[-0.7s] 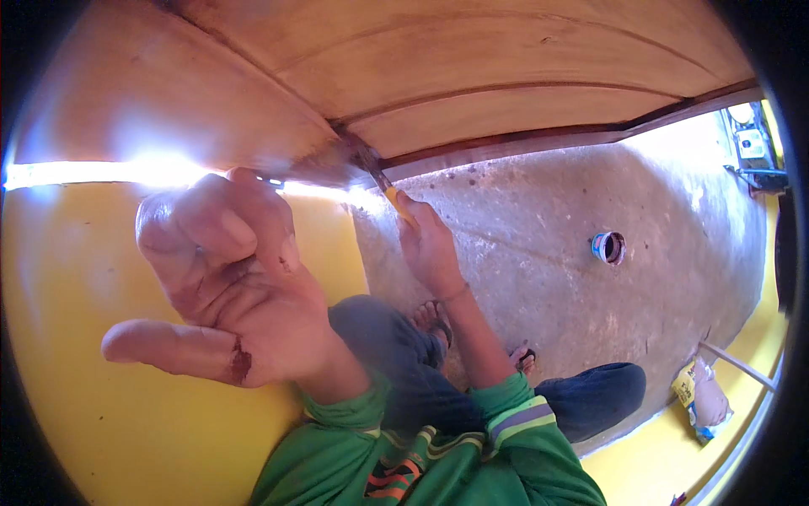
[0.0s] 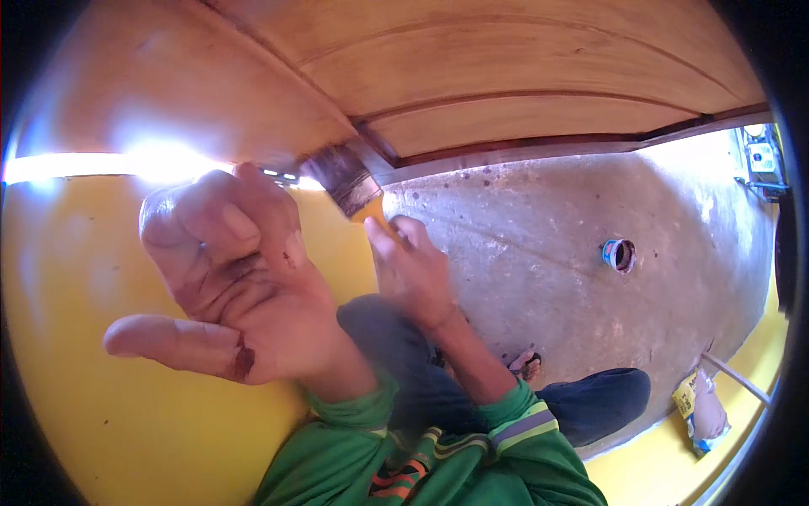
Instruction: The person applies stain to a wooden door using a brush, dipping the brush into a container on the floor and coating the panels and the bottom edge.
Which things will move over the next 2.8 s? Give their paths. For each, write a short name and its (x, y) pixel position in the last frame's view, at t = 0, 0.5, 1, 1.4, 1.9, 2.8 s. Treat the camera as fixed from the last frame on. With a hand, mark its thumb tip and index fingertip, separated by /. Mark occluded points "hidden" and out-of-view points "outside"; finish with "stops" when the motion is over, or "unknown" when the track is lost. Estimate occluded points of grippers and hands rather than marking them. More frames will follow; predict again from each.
yellow-handled paintbrush: (360, 199) (355, 189) (346, 215) (339, 202) (415, 197) (627, 258)
left hand: (112, 351)/(204, 240) (119, 360)/(217, 233) (117, 354)/(213, 233) (115, 357)/(212, 236) (124, 349)/(225, 248) (504, 255)/(482, 206)
right hand: (384, 248)/(373, 215) (374, 228)/(375, 193) (380, 249)/(374, 222) (379, 241)/(374, 213) (437, 232)/(438, 215) (639, 263)/(639, 263)

